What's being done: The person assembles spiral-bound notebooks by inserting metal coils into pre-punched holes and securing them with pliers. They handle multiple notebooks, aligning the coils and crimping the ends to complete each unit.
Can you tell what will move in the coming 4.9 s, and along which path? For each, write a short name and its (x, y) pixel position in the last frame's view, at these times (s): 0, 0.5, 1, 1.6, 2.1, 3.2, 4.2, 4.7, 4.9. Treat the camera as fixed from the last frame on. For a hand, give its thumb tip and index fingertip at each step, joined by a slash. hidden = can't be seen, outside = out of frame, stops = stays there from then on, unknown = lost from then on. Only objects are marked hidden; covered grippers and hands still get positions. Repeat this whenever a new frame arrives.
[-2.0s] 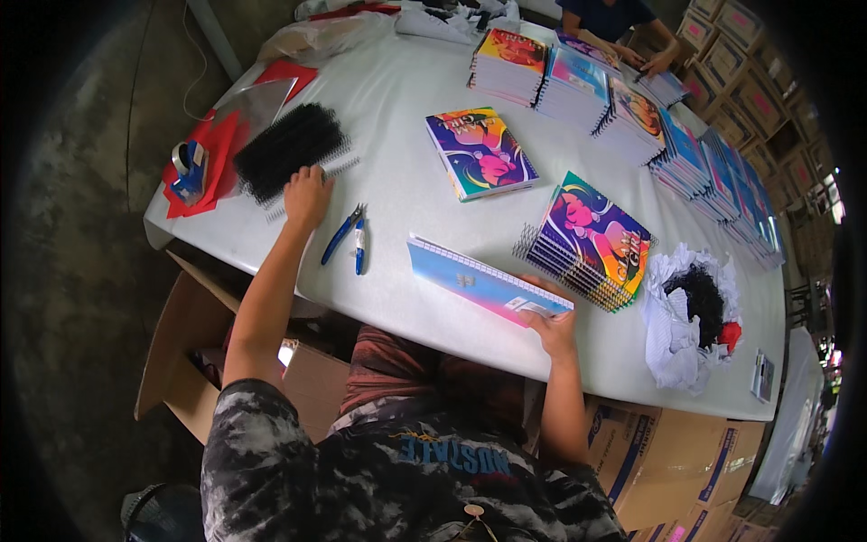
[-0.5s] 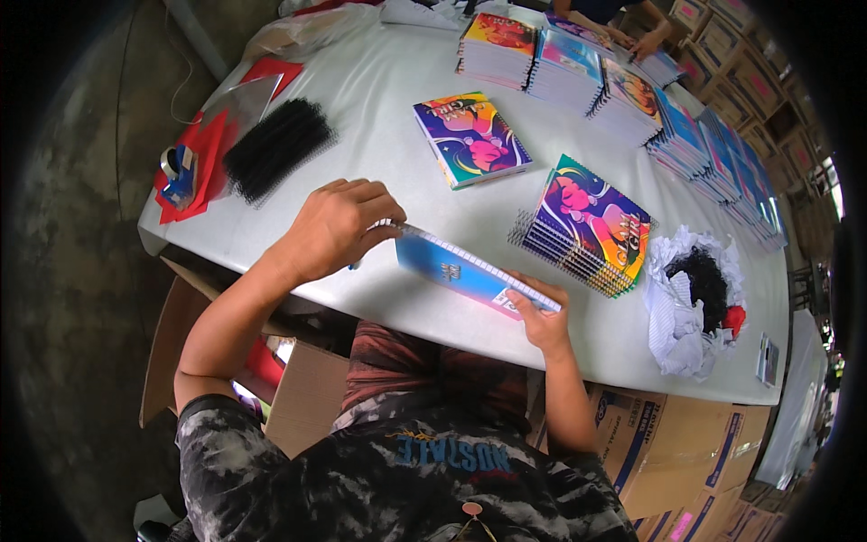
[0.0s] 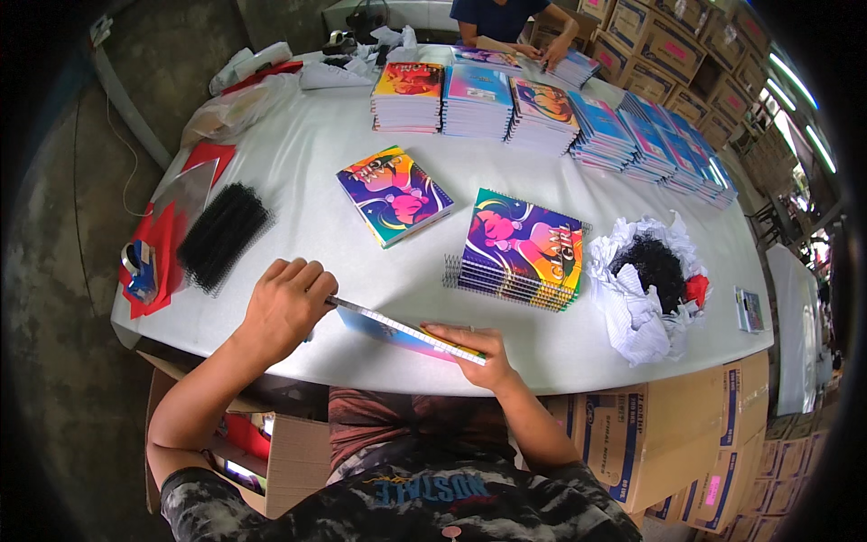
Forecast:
Glam Girl notebook: (406, 335) (406, 338) (410, 347) (391, 355) (381, 371) (382, 357) (384, 365) (371, 335) (345, 328)
black spiral coil: (331, 299) (334, 305) (303, 304) (293, 327) (253, 350) (309, 329) (387, 371) (356, 321) (354, 327)
left hand: (326, 310)/(325, 292) (326, 314)/(330, 293) (375, 392)/(363, 332) (381, 399)/(343, 341) (359, 375)/(299, 293) (387, 406)/(331, 329) (421, 411)/(379, 326) (429, 433)/(423, 364) (436, 404)/(416, 320)
right hand: (443, 345)/(431, 326) (444, 349)/(430, 331) (447, 358)/(432, 341) (431, 363)/(419, 347) (415, 382)/(403, 366) (417, 369)/(407, 349) (407, 372)/(390, 348) (419, 361)/(410, 337) (409, 370)/(399, 342)

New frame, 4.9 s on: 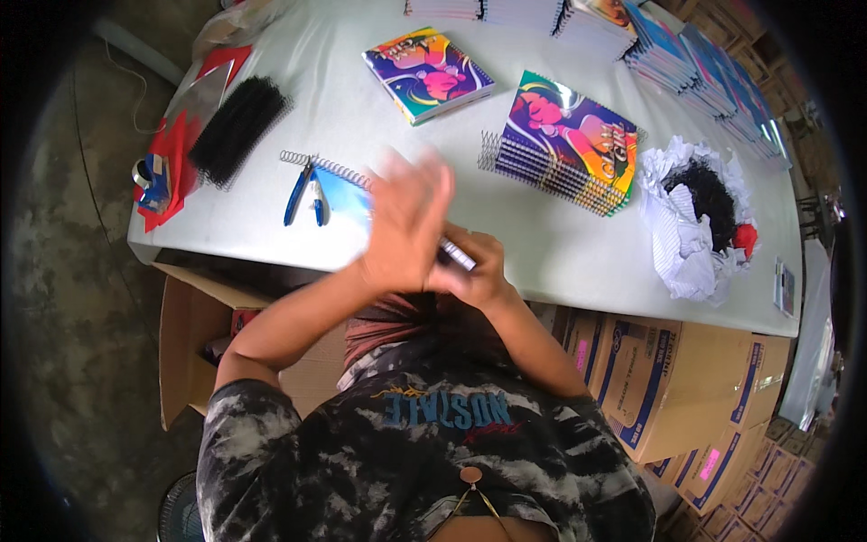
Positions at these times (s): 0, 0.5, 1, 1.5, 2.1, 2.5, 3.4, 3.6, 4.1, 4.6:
Glam Girl notebook: (360, 203) (433, 236) (477, 259) (464, 261) (572, 120) (577, 129) stops
black spiral coil: (355, 176) (405, 166) (514, 211) (503, 223) (645, 77) (611, 99) (596, 92) stops
Glam Girl cover sheet: (428, 73) (428, 73) (428, 73) (428, 73) (428, 73) (428, 73) (428, 73) (477, 27) outside (406, 83)
left hand: (460, 297)/(444, 195) (467, 296)/(409, 188) (457, 194)/(465, 191) (439, 208)/(445, 197) (513, 85)/(501, 74) (509, 114)/(508, 111) (455, 108)/(453, 78) (454, 117)/(454, 88) (452, 127)/(454, 97) (446, 120)/(434, 81)
right hand: (432, 254)/(422, 219) (423, 282)/(426, 201) (474, 190)/(475, 191) (466, 221)/(470, 206) (690, 189)/(690, 169) (644, 183)/(640, 163) (616, 124)/(621, 108) (537, 62)/(539, 43) (488, 22)/(487, 22) (436, 61)/(440, 86)

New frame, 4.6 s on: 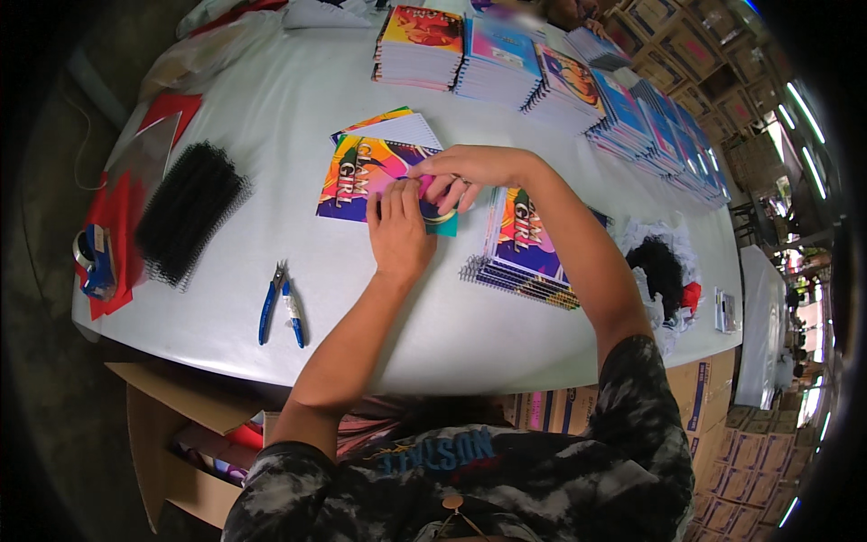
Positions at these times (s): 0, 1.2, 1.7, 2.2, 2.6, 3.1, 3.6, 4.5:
Glam Girl notebook: (393, 183) (430, 331) (462, 344) (447, 333) (440, 331) (446, 333) (453, 332) (456, 340)
Glam Girl cover sheet: (385, 183) hidden (460, 318) hidden hidden hidden hidden hidden
black spiral coil: hidden hidden hidden hidden hidden hidden (243, 205) (306, 348)
small bunch of black coils: hidden hidden hidden hidden hidden (237, 264) (287, 356) (287, 356)
left hand: (421, 220)/(414, 181) (323, 333)/(332, 314) (346, 333)/(347, 318) (383, 336)/(379, 318) (351, 333)/(354, 310) (249, 219)/(229, 215) (243, 222)/(235, 205) (355, 287)/(349, 303)
right hand: (424, 165)/(420, 186) (488, 338)/(506, 298) (499, 335)/(503, 321) (476, 334)/(483, 318) (483, 342)/(493, 320) (485, 339)/(481, 315) (496, 330)/(496, 309) (492, 340)/(489, 325)

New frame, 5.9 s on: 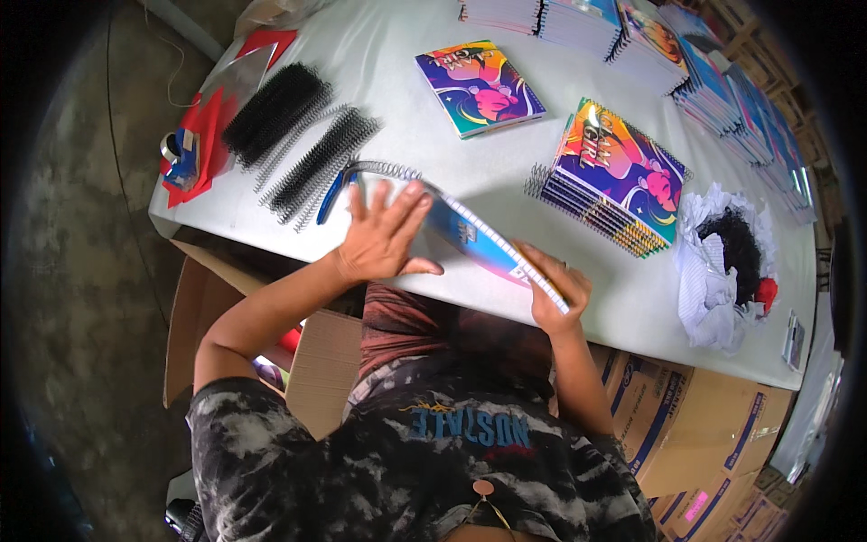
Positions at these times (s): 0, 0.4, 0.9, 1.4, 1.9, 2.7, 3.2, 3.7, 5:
Glam Girl notebook: (488, 241) (456, 256) (449, 268) (448, 263) (449, 253) (450, 243) (454, 254) (423, 241) (496, 283)
black spiral coil: (377, 168) (362, 192) (361, 214) (398, 231) (376, 201) (404, 199) (405, 189) (450, 234) (561, 271)
left hand: (437, 270)/(415, 189) (429, 284)/(384, 199) (436, 321)/(415, 255) (442, 291)/(411, 212) (417, 274)/(363, 162) (463, 338)/(469, 261) (469, 303)/(436, 191) (505, 285)/(472, 232) (480, 217)/(477, 208)
right hand: (534, 266)/(526, 243) (505, 281)/(497, 258) (487, 284)/(486, 259) (479, 284)/(477, 257) (493, 267)/(479, 250) (491, 268)/(481, 240) (471, 273)/(464, 238) (456, 283)/(449, 245) (495, 236)/(511, 223)

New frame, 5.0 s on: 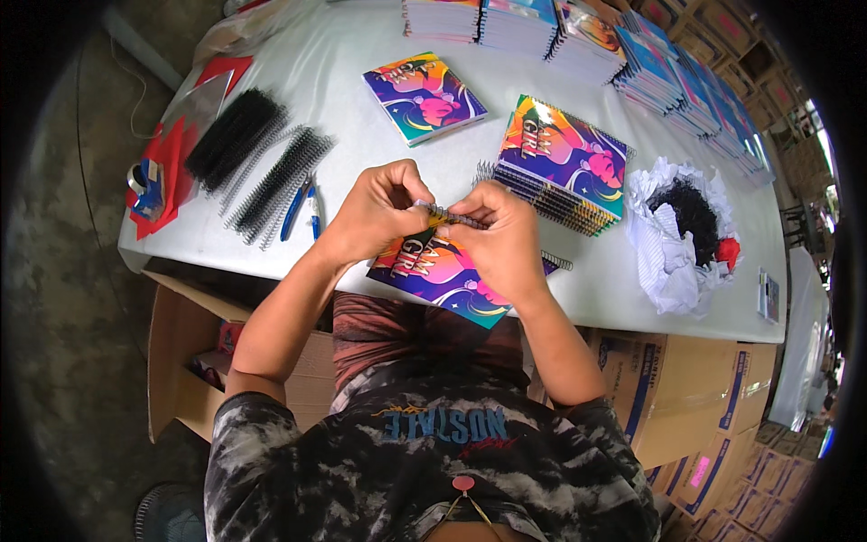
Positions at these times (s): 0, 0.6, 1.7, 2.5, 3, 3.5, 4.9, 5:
Glam Girl notebook: (450, 274) (564, 155) stops
Glam Girl cover sheet: (450, 274) (564, 155) stops
black spiral coil: (485, 228) (611, 114) (551, 116) stops
Glam Girl notebook: (424, 99) (424, 99) (406, 83) (432, 90) (423, 219) (424, 222) (419, 200) (406, 205)
Glam Girl cover sheet: (424, 96) (424, 96) (486, 23) (453, 121) (425, 211) (430, 220) (422, 207) (411, 211)
black spiral coil: hidden hidden hidden hidden hidden hidden (272, 138) (308, 134)
left hand: (426, 214)/(422, 206) (517, 154)/(500, 128) (436, 122)/(428, 113) (422, 116)/(408, 80) (442, 289)/(450, 265) (402, 291)/(406, 254) (265, 136)/(263, 134) (310, 150)/(315, 154)
right hand: (443, 230)/(456, 216) (599, 209)/(625, 209) (528, 32)/(535, 12) (501, 43)/(491, 38) (474, 235)/(463, 223) (462, 252)/(457, 231) (466, 223)/(465, 196) (446, 243)/(446, 210)

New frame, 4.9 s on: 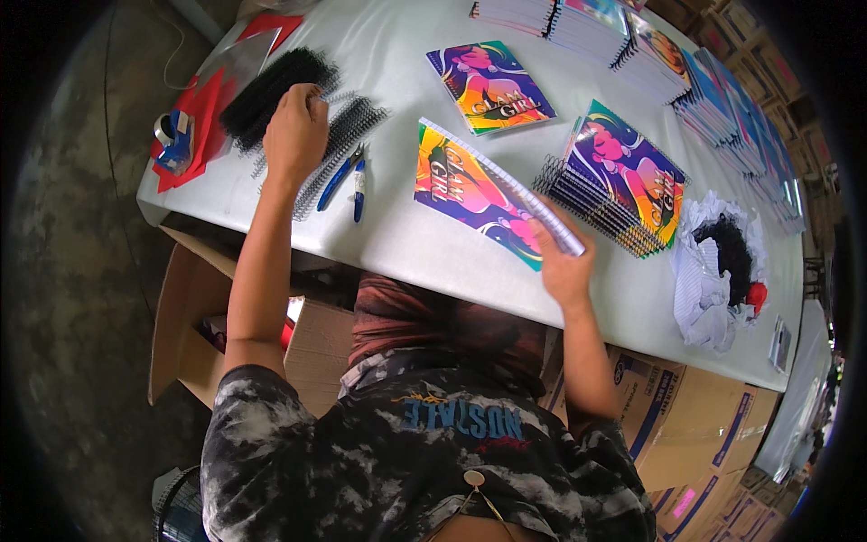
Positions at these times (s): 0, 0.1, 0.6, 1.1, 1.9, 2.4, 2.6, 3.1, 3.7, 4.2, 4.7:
Glam Girl notebook: (490, 194) (478, 198) (493, 252) (515, 223) (515, 208) (512, 214) (506, 218) (503, 231) (489, 246) (480, 250) (472, 254)
black spiral coil: (325, 98) (371, 99) (464, 255) (439, 191) (429, 150) (376, 169) (435, 154) (380, 150) (380, 162) (432, 200) (422, 211)
left hand: (318, 95)/(315, 92) (373, 117)/(374, 122) (447, 227)/(453, 205) (453, 202)/(453, 187) (424, 148)/(418, 169) (417, 161)/(436, 139) (432, 154)/(442, 135) (411, 183)/(430, 158) (441, 302)/(460, 235) (457, 281)/(439, 188) (465, 301)/(458, 223)
right hand: (529, 225)/(532, 196) (505, 242)/(513, 208) (535, 234)/(541, 203) (554, 248)/(561, 224) (558, 236)/(562, 213) (552, 242)/(555, 220) (544, 246)/(546, 222) (542, 251)/(539, 228) (520, 269)/(518, 246) (510, 263)/(500, 245) (501, 265)/(492, 244)

